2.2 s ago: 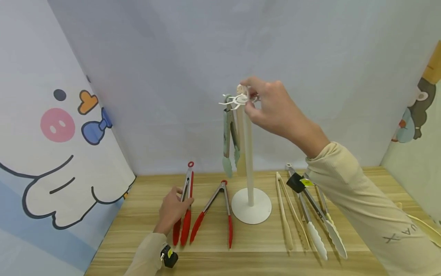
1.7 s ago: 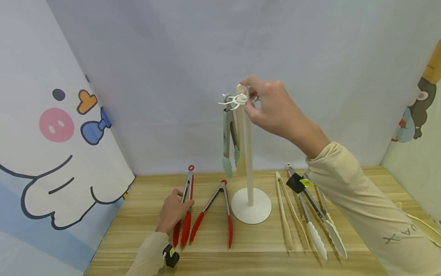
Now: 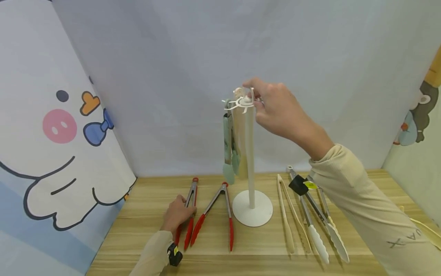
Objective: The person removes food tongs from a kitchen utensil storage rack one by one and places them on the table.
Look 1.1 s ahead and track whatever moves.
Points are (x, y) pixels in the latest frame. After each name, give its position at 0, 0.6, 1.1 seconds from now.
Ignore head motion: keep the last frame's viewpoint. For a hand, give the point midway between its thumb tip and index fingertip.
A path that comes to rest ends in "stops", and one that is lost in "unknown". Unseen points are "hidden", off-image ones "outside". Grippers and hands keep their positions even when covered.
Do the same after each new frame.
left hand: (190, 202) (192, 186) unknown

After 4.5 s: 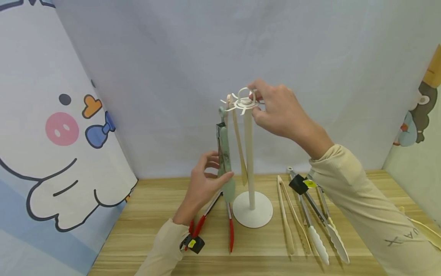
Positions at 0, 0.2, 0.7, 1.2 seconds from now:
mint green tongs: (225, 154) (222, 155) (214, 159) hidden
left hand: (224, 162) (221, 163) (214, 166) unknown

